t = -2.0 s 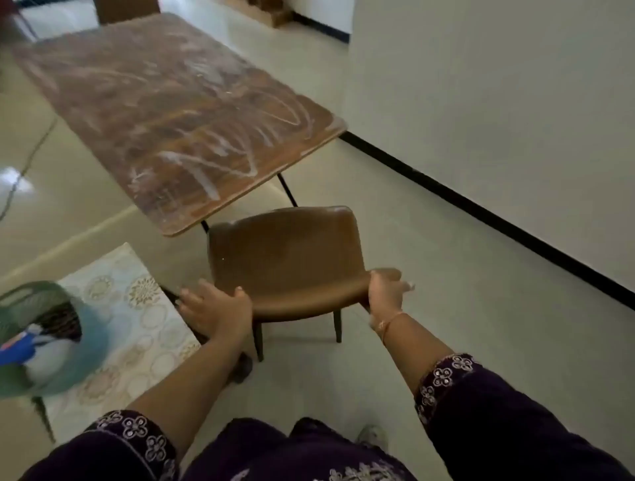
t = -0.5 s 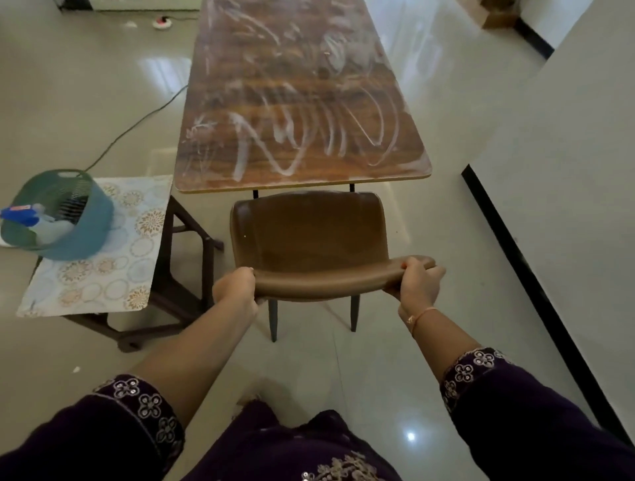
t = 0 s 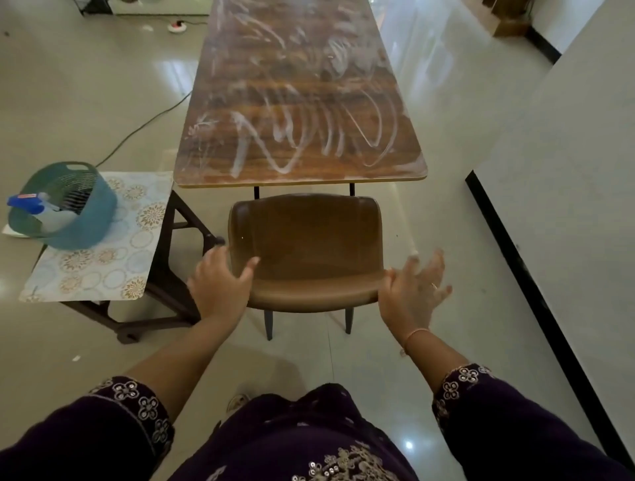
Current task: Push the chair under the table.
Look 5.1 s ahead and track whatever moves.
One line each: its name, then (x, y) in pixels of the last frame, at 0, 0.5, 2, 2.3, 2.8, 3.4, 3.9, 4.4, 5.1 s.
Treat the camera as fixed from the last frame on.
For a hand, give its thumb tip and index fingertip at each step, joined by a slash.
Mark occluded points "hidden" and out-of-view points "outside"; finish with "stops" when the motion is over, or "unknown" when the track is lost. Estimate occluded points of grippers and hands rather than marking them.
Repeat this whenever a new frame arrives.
brown chair: (308, 256) (309, 253) (258, 268) (258, 268) (258, 268) hidden hidden hidden hidden
left hand: (255, 257)/(229, 244) (269, 305)/(273, 285) (445, 213)/(420, 196) (453, 176)/(428, 156) (445, 117)/(425, 102) (445, 62)/(424, 52) (416, 38)/(397, 30) (394, 9)/(377, 2) outside
right hand: (387, 269)/(407, 252) (338, 296)/(348, 283) (453, 215)/(446, 200) (454, 176)/(447, 160) (456, 118)/(447, 104) (455, 62)/(445, 51) (422, 34)/(412, 26) outside outside

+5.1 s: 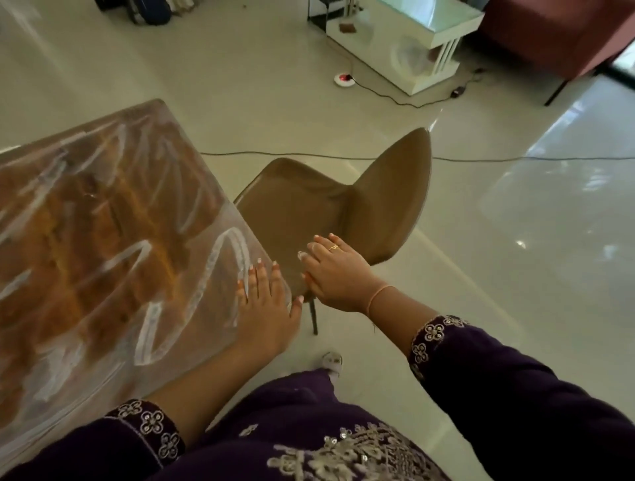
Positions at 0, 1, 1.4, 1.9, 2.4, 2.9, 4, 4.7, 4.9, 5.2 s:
brown chair: (342, 206) (347, 192) (343, 196) (334, 193) (336, 165) (339, 153) (339, 166) (337, 157) (333, 165) (330, 168)
left hand: (299, 293)/(271, 259) (395, 195)/(367, 211) (397, 190)/(390, 221) (406, 218)/(374, 218) (405, 161)/(403, 167) (411, 96)/(405, 132) (421, 138)/(416, 152) (415, 82)/(393, 108) (409, 109)/(390, 108) (403, 99)/(388, 108)
right hand: (302, 272)/(300, 252) (417, 205)/(397, 205) (416, 188)/(383, 201) (415, 174)/(395, 191) (399, 122)/(384, 145) (395, 96)/(367, 118) (347, 77)/(346, 77) (392, 69)/(365, 88) (377, 81)/(359, 90) (372, 84)/(355, 89)

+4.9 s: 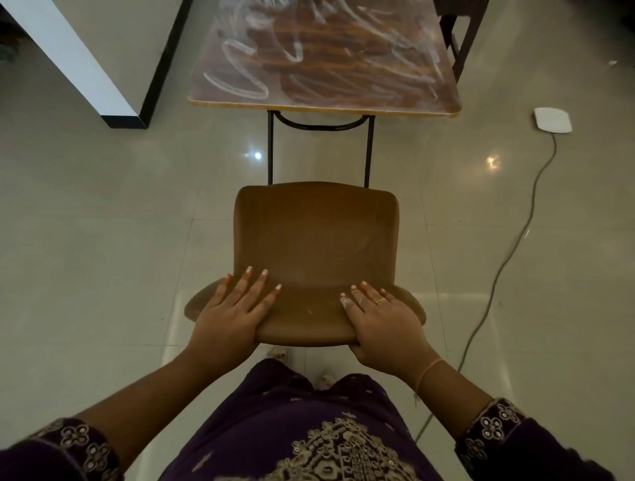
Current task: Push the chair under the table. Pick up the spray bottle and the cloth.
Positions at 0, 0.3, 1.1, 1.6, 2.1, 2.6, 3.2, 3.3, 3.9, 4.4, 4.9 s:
brown chair: (314, 264) (313, 260) (317, 197) (317, 205) (313, 199) (310, 197) (310, 197) (310, 197) (310, 197) hidden hidden
left hand: (260, 338)/(270, 290) (260, 310)/(268, 281) (265, 227)/(274, 205) (267, 239)/(271, 219) (334, 227)/(332, 222) (383, 188)/(373, 178) (507, 136)/(488, 111) (514, 127)/(498, 101) (519, 62)/(505, 44) (524, 12)/outside outside
right hand: (348, 344)/(347, 300) (350, 335)/(351, 292) (342, 224)/(351, 213) (341, 239)/(354, 230) (334, 212)/(352, 227) (400, 179)/(414, 182) (524, 121)/(526, 107) (531, 113)/(533, 99) (529, 51)/(527, 41) outside outside

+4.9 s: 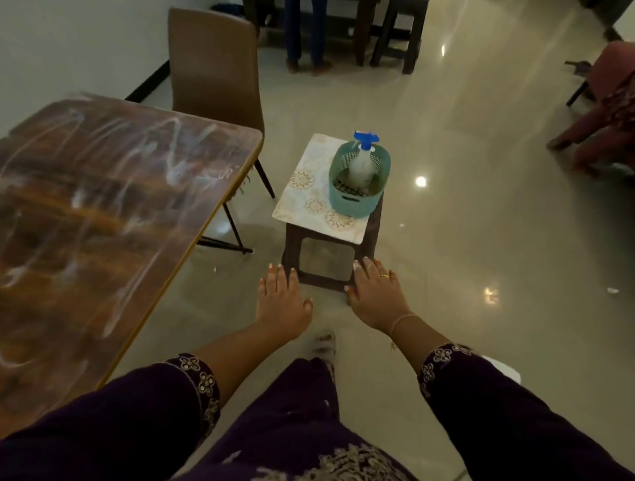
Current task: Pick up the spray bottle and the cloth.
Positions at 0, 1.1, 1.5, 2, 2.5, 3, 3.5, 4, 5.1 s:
white spray bottle with blue nozzle: (362, 162) (362, 162) (362, 162) (363, 158) (362, 157) (352, 147) (315, 168) (313, 172) (351, 202)
checkered cloth: (347, 187) (347, 187) (347, 187) (347, 187) (347, 187) (347, 187) (349, 193) (349, 187) (375, 158)
left hand: (309, 295)/(290, 264) (360, 164)/(335, 157) (364, 167)/(343, 160) (377, 158)/(361, 153) (370, 148)/(348, 139) (344, 124)/(331, 117) (316, 135)/(309, 133) (318, 144)/(315, 133) (344, 155)/(331, 150)
right hand: (348, 285)/(355, 260) (386, 152)/(384, 142) (374, 144)/(373, 145) (370, 145)/(378, 151) (387, 147)/(385, 159) (363, 172)/(366, 178) (341, 190)/(342, 185) (342, 181)/(344, 184) (359, 156)/(354, 160)

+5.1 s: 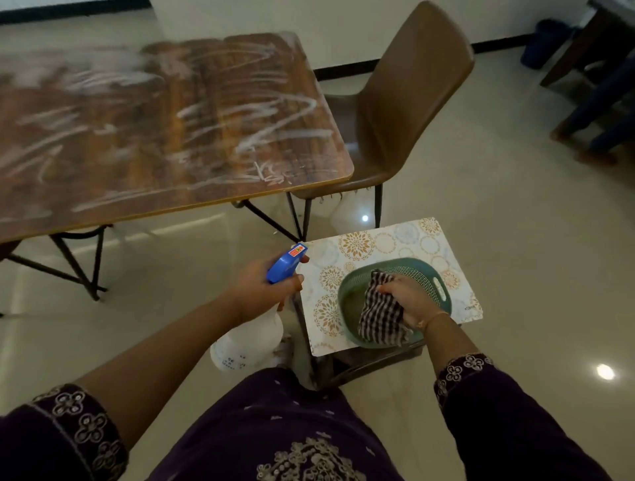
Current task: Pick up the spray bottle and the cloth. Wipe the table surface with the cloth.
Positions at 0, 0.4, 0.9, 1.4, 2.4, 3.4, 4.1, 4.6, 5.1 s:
white spray bottle with blue nozzle: (256, 322) (210, 299) (107, 244) (119, 227) (121, 197) (105, 201) (86, 202) (78, 196) (86, 188)
checkered cloth: (381, 311) (328, 237) (194, 168) (210, 132) (225, 90) (191, 118) (152, 145) (168, 130) (224, 124)
left hand: (298, 276)/(304, 256) (247, 247)/(252, 228) (154, 200)/(148, 195) (154, 186)/(141, 186) (165, 168)/(158, 169) (149, 171)/(141, 173) (130, 170)/(122, 173) (126, 168)/(118, 168) (131, 160)/(126, 159)
right hand: (379, 289)/(376, 286) (348, 223)/(353, 219) (254, 158)/(253, 163) (255, 135)/(257, 143) (267, 112)/(266, 110) (197, 170)/(207, 170) (163, 198)/(160, 180) (177, 175)/(190, 167) (243, 161)/(253, 151)

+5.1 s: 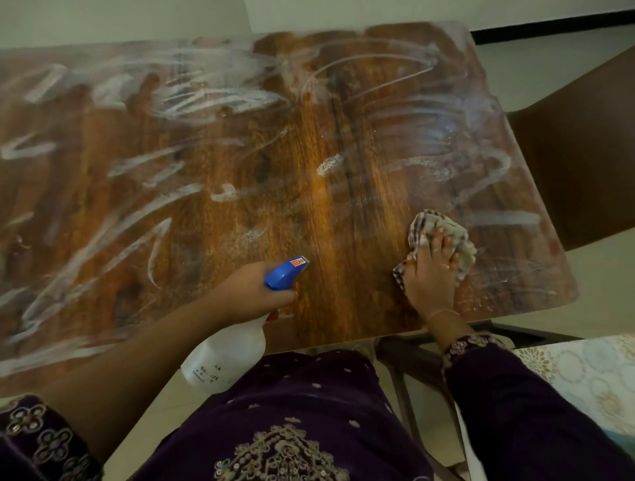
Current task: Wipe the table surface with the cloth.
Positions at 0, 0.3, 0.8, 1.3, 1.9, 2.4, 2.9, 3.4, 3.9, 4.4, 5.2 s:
white spray bottle with blue nozzle: (234, 339) (250, 342) (332, 330) (383, 323) (412, 329) (417, 327) (405, 317) (401, 314) (388, 317) (376, 312) (357, 317)
checkered cloth: (439, 246) (343, 261) (458, 264) (539, 265) (553, 262) (546, 262) (490, 248) (471, 234) (463, 213) (514, 199) (467, 203)
left hand: (294, 294)/(287, 292) (313, 300)/(304, 300) (394, 295)/(392, 292) (437, 287)/(438, 283) (463, 289)/(462, 287) (471, 290)/(463, 285) (450, 276)/(450, 271) (445, 270)/(443, 268) (431, 267)/(427, 264) (418, 262)/(413, 259) (398, 258)/(389, 260)
right hand: (414, 259)/(424, 238) (326, 295)/(318, 270) (425, 285)/(425, 258) (506, 277)/(513, 258) (525, 275)/(526, 258) (518, 274)/(520, 255) (484, 281)/(469, 252) (455, 256)/(450, 227) (443, 235)/(441, 211) (484, 212)/(497, 191) (441, 221)/(444, 202)

